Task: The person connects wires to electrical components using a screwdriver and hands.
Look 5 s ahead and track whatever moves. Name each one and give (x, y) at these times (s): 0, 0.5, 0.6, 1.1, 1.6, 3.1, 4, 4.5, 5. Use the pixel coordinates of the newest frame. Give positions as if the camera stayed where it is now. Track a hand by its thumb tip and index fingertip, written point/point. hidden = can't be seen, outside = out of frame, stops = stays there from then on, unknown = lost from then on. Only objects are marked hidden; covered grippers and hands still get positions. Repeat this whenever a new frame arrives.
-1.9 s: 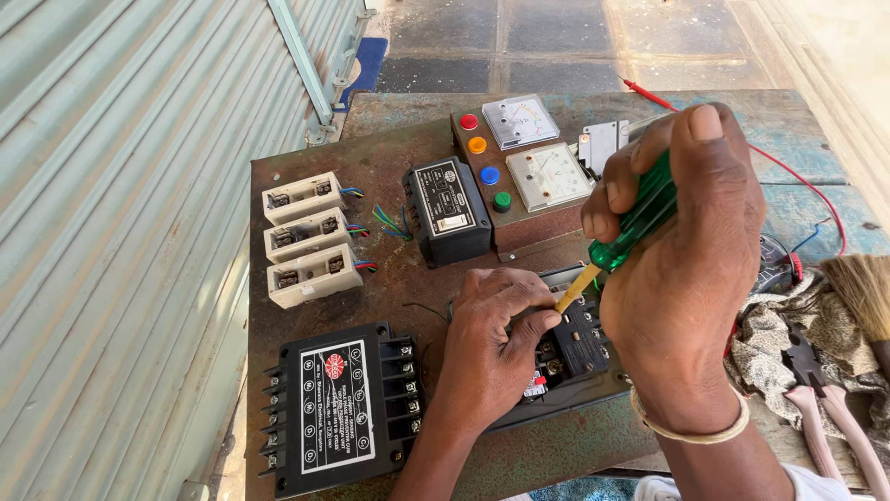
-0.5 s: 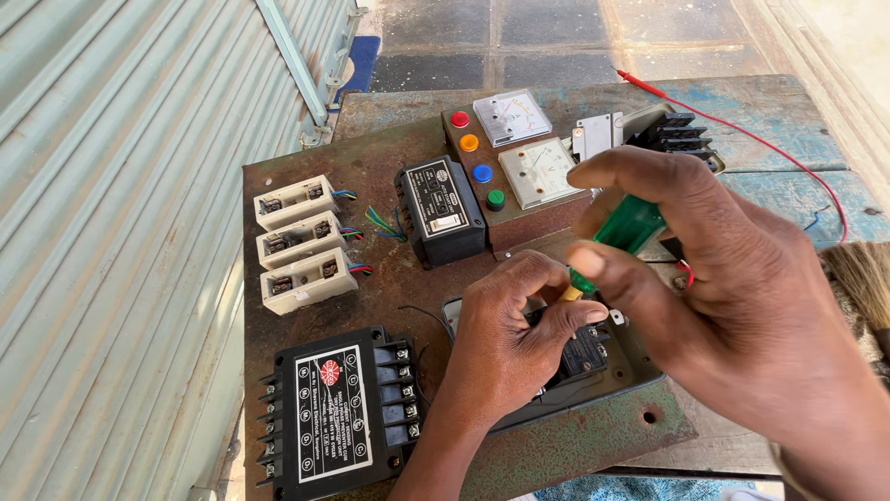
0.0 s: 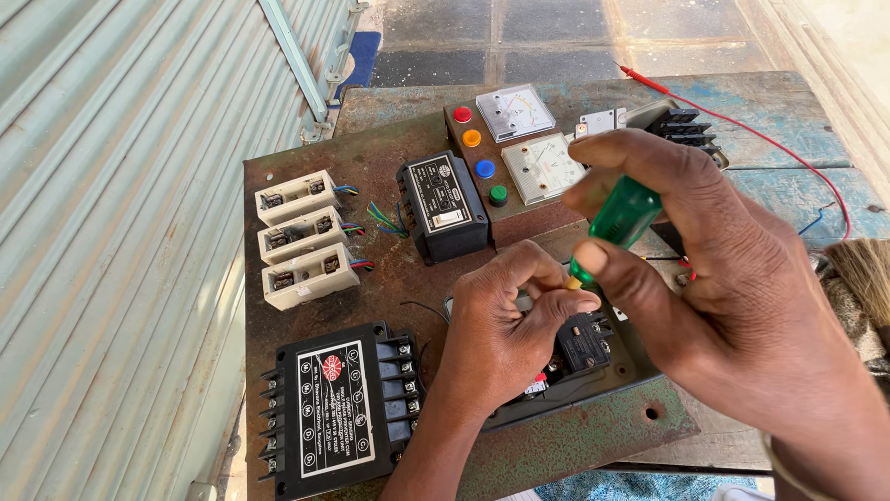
green-handled screwdriver: (584, 271) (583, 275) (585, 275) (580, 270) hidden hidden hidden (574, 284) (786, 356)
left hand: (601, 296)/(566, 290) (587, 297)/(588, 283) (581, 300)/(593, 282) (591, 302)/(575, 289) (583, 307)/(588, 300) (579, 302)/(582, 294) (569, 297)/(577, 291) (531, 321)/(521, 275) (545, 407)/(497, 301)
right hand: (588, 255)/(599, 156) (595, 279)/(590, 173) (595, 270)/(591, 164) (572, 255)/(583, 172) (574, 232)/(618, 270) (556, 192)/(575, 253) (562, 176)/(593, 236) (633, 120)/(630, 191) (757, 231)/(754, 241)

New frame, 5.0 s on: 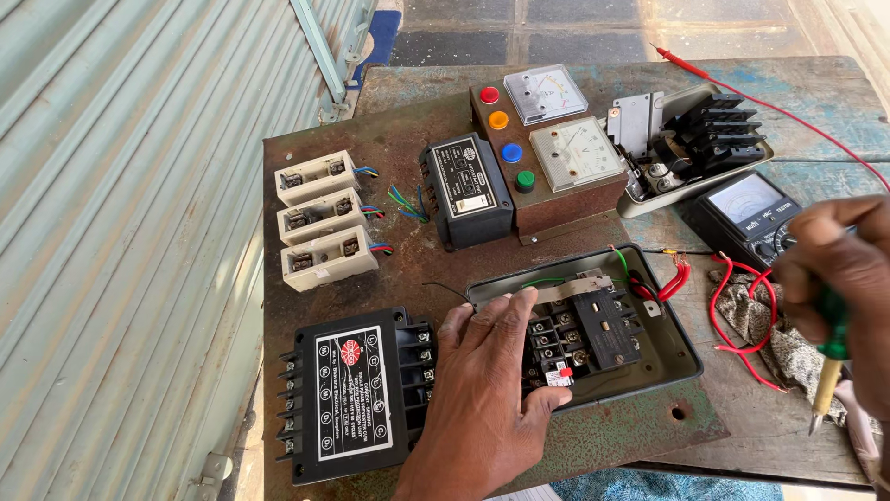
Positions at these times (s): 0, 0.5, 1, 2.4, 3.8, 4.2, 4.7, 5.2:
green-handled screwdriver: (833, 355) (676, 309) stops
thin black wire: hidden hidden hidden hidden (659, 408) (641, 377) (637, 368) (640, 358)
left hand: (566, 399)/(521, 290) (577, 397)/(525, 286) (610, 338)/(621, 266) (466, 350)/(473, 309) (555, 437)/(550, 404) (559, 416)/(546, 411) (543, 414)/(530, 391) (542, 406)/(530, 380)
right hand: (801, 225)/(795, 235) (689, 272)/(699, 251) (613, 325)/(656, 265) (499, 424)/(513, 390) (644, 408)/(666, 411) (651, 383)/(670, 366) (654, 371)/(665, 358) (657, 363)/(662, 338)

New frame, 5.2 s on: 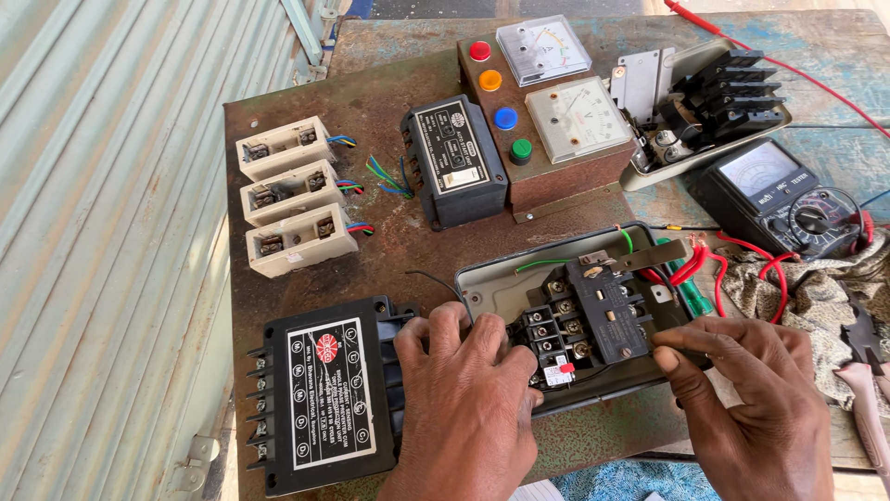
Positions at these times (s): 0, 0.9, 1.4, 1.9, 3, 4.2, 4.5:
thin black wire: (642, 356) (647, 354) (645, 354) (652, 354) (650, 383) (636, 379) (636, 379)
thin curved black wire: (453, 291) (453, 291) (453, 291) (453, 291) (460, 287) (544, 298) (535, 295)
left hand: (534, 409)/(522, 380) (532, 413)/(525, 379) (532, 389)/(533, 364) (535, 407)/(553, 369) (486, 318)/(452, 287) (538, 314)/(496, 293) (515, 323)/(526, 286)
right hand: (660, 361)/(667, 333) (663, 348)/(672, 324) (663, 343)/(677, 328) (673, 321)/(693, 334) (702, 351)/(713, 354) (632, 313)/(641, 290) (584, 317)/(584, 292)

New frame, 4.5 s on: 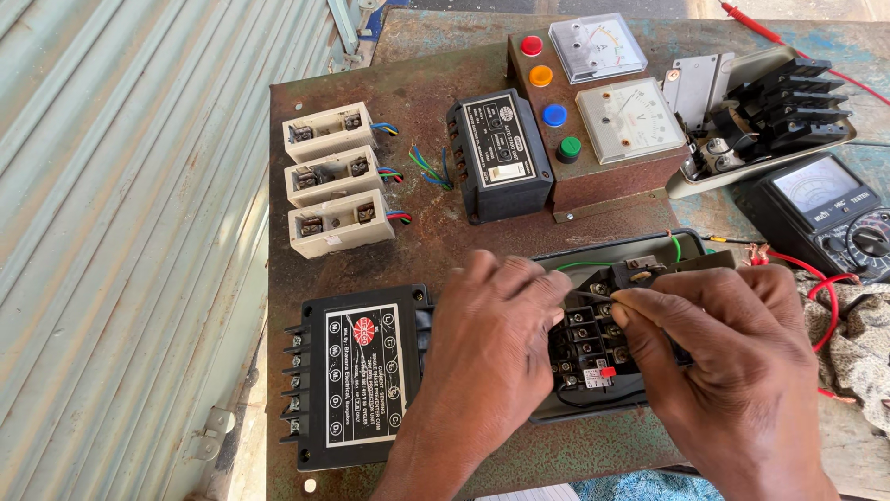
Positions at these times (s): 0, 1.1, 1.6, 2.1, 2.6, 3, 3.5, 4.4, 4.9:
thin curved black wire: (584, 292) (599, 319) hidden hidden hidden hidden hidden (510, 297) (510, 297)
flat metal strip lever: (701, 264) (701, 264) (611, 283) (697, 271) (701, 262) (701, 262) (701, 262) hidden hidden
left hand: (554, 320)/(568, 284) (577, 330)/(587, 316) (565, 312)/(571, 305) (565, 311)/(559, 291) (569, 303)/(557, 272) (571, 303)/(566, 254) (623, 309)/(630, 256) (827, 441)/(827, 422) (808, 437)/(800, 409)
right hand: (627, 319)/(630, 294) (618, 326)/(618, 303) (655, 309)/(646, 263) (693, 285)/(714, 255) (797, 210)/(773, 205) (677, 257)/(667, 246) (669, 230)/(668, 221) outside outside

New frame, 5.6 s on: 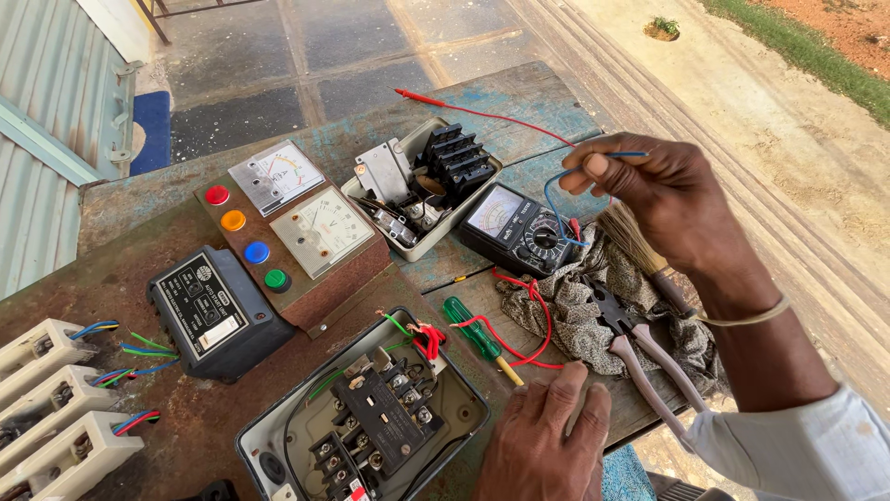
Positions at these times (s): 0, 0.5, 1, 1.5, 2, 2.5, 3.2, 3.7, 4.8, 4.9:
short blue wire: (551, 180) (560, 317) (567, 327) (560, 334) (527, 352) (527, 337) (558, 326) (517, 365) (434, 411) (427, 408)
worn wide paintbrush: (654, 267) (654, 267) (654, 267) (703, 258) (639, 299) (661, 300) stops
yellow wire: (758, 349) (758, 349) (758, 349) (758, 349) (758, 349) (758, 349) (775, 242) (551, 424) (462, 491) (458, 490)
left hand: (604, 438)/(596, 388) (584, 372)/(588, 349) (577, 380)/(589, 380) (573, 389)/(580, 385) (570, 383)/(566, 375) (572, 380)/(570, 369) (582, 386)/(589, 362) (552, 413)/(569, 400) (470, 492)/(477, 474) (462, 491)/(469, 474)
right hand: (590, 170)/(570, 164) (611, 277)/(580, 288) (649, 304)/(678, 265) (696, 293)/(707, 259) (638, 320)/(646, 277) (621, 329)/(658, 264) (777, 243)/(761, 256) (576, 431)/(582, 423) (489, 440)/(468, 415) (495, 432)/(467, 399)

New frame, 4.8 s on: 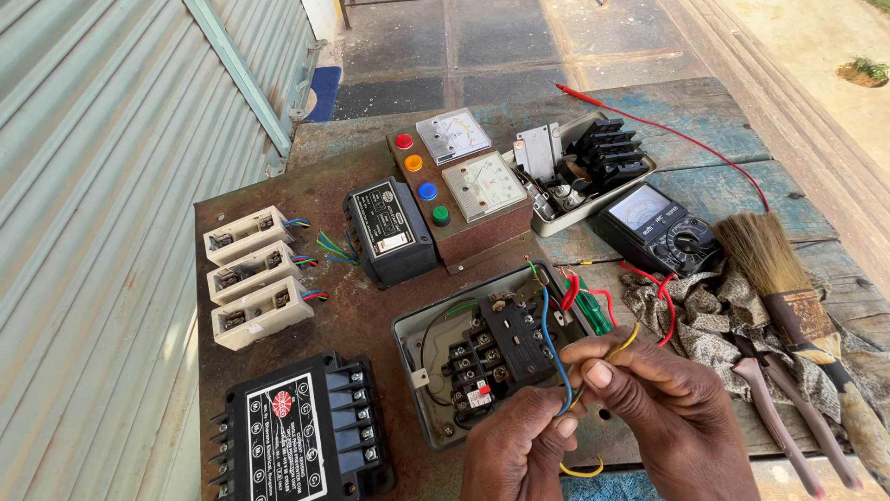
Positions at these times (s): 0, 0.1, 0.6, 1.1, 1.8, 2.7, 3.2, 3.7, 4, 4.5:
short blue wire: (548, 342) (541, 339) (536, 362) (470, 394) (428, 398) (434, 416) (357, 368) (380, 331) (368, 345) (368, 345)
yellow wire: (591, 373) (591, 367) (559, 342) (435, 355) (412, 364) (429, 388) (537, 353) (556, 362) (501, 357) (421, 350)
left hand: (572, 409)/(577, 401) (564, 408)/(570, 400) (552, 410)/(564, 419) (468, 432)/(487, 430) (440, 444)/(456, 421) (414, 422)/(415, 420) (311, 387)/(326, 380) (373, 339)/(344, 295) (331, 371)/(329, 331) (397, 438)/(404, 418)
right hand: (595, 375)/(576, 354) (605, 366)/(581, 338) (626, 287)/(599, 276) (622, 266)/(607, 264) (533, 326)/(536, 336) (576, 336)/(582, 357) (607, 322)/(604, 352) (610, 343)/(614, 360) (567, 352)/(583, 364) (526, 347)/(535, 365)

